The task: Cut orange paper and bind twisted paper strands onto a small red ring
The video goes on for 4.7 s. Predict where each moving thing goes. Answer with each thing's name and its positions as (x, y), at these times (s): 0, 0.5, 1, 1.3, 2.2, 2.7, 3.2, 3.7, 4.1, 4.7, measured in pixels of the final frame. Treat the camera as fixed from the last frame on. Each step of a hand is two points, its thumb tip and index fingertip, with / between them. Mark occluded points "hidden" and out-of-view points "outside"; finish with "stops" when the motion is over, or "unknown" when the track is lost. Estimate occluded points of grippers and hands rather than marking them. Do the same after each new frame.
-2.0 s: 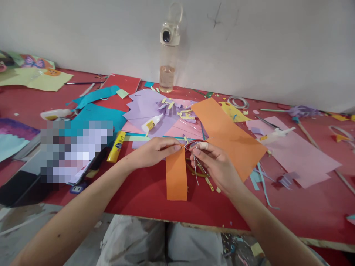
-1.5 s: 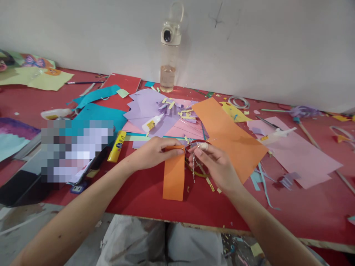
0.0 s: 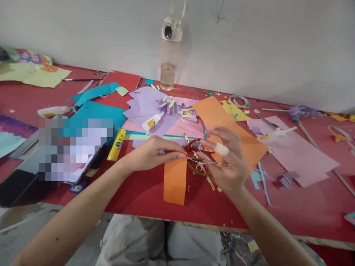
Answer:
orange paper strip: (175, 178) (174, 174) (176, 171) (178, 175) stops
twisted white wire strands: (205, 163) (197, 148) (198, 146) (200, 142) (201, 145) (202, 148) (206, 148) (205, 149) (207, 150) (207, 153)
left hand: (184, 156)/(184, 160) (182, 152)/(183, 154) (181, 152)/(182, 143) (188, 152)/(190, 150) (190, 155)/(190, 156) (190, 155)/(189, 158) (191, 154)/(189, 157) (189, 156)/(189, 158) stops
right hand: (201, 151)/(201, 142) (207, 153)/(203, 141) (202, 147)/(205, 143) (201, 148)/(207, 145) (200, 148)/(202, 144) (194, 151)/(194, 153) (199, 150)/(194, 159) (198, 151)/(194, 160) (196, 153)/(192, 161) (195, 154)/(193, 164)

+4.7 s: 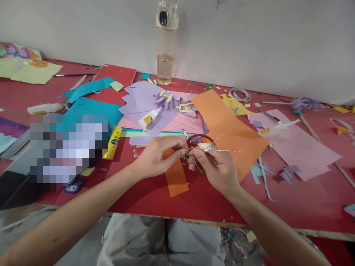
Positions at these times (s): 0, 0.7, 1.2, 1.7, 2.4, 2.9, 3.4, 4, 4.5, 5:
twisted white wire strands: (206, 149) (206, 150) (205, 153) (204, 155) (202, 157) (200, 157) (204, 149) (204, 145) (200, 147) (197, 154)
left hand: (187, 150)/(185, 156) (185, 149)/(185, 156) (185, 149)/(184, 156) (185, 149)/(185, 156) (183, 150)/(184, 156) (183, 150)/(184, 156) (189, 151)/(186, 157) (194, 162)/(187, 171) (194, 163)/(185, 174) (191, 154)/(183, 165)
right hand: (194, 151)/(192, 160) (193, 153)/(189, 160) (191, 154)/(188, 159) (190, 156)/(189, 164) (189, 156)/(190, 163) (187, 156)/(191, 165) (194, 152)/(191, 161) (200, 147)/(194, 157) (197, 147)/(196, 159) (202, 143)/(195, 152)

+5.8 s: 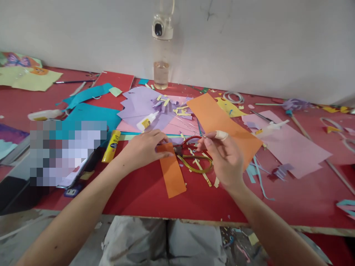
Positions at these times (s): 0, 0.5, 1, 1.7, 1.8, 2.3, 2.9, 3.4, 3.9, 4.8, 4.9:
orange paper strip: (172, 171) (167, 161) (171, 168) (167, 177) (163, 176) (161, 174) (163, 173) (165, 168) (159, 173) (165, 170) (168, 171)
twisted white wire strands: (199, 143) (190, 154) (184, 157) (181, 163) (180, 162) (179, 161) (181, 162) (182, 157) (184, 162) (188, 160) (187, 160)
left hand: (173, 153)/(168, 145) (168, 142)/(168, 144) (174, 141)/(174, 150) (178, 150)/(174, 156) (178, 152)/(176, 155) (178, 152)/(174, 155) (179, 150)/(175, 154) (174, 139)/(168, 150) (176, 143)/(173, 153) (173, 138)/(175, 148) (173, 137)/(177, 147)
right hand: (206, 141)/(204, 139) (202, 141)/(201, 142) (195, 147)/(195, 150) (187, 152)/(186, 153) (187, 153)/(186, 154) (183, 163)/(179, 151) (188, 152)/(184, 149) (190, 150)/(185, 153) (188, 149)/(183, 152) (192, 146)/(188, 148) (192, 146)/(188, 147)

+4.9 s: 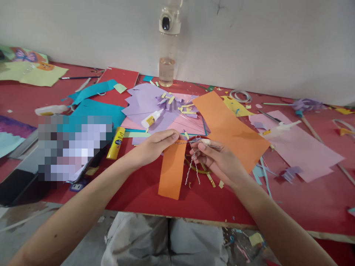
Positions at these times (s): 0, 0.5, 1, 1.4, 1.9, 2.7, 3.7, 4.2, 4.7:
twisted white wire strands: (193, 159) (193, 158) (197, 148) (196, 151) (194, 154) (192, 159) stops
left hand: (179, 135)/(182, 145) (187, 140)/(187, 144) (188, 144)/(189, 147) (188, 145)/(188, 140) (188, 146)/(189, 137) (188, 146)/(190, 137) (188, 145)/(190, 141) stops
right hand: (198, 145)/(194, 146) (197, 144)/(193, 145) (203, 144)/(203, 142) (202, 144)/(200, 145) (203, 143)/(203, 153) (200, 143)/(199, 155) (199, 144)/(199, 155) (200, 144)/(201, 155) (198, 146)/(196, 149)

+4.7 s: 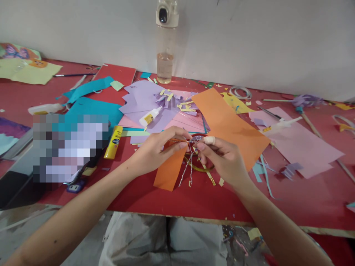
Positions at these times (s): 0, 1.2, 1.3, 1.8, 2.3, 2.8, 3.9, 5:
twisted white wire strands: (191, 157) (195, 168) (196, 168) (197, 167) stops
left hand: (186, 144)/(189, 140) (187, 150)/(190, 151) stops
right hand: (198, 144)/(195, 147) (197, 149)/(200, 159) (197, 149)/(199, 158) (197, 147)/(197, 156) (197, 148)/(197, 156) (196, 146)/(198, 155) stops

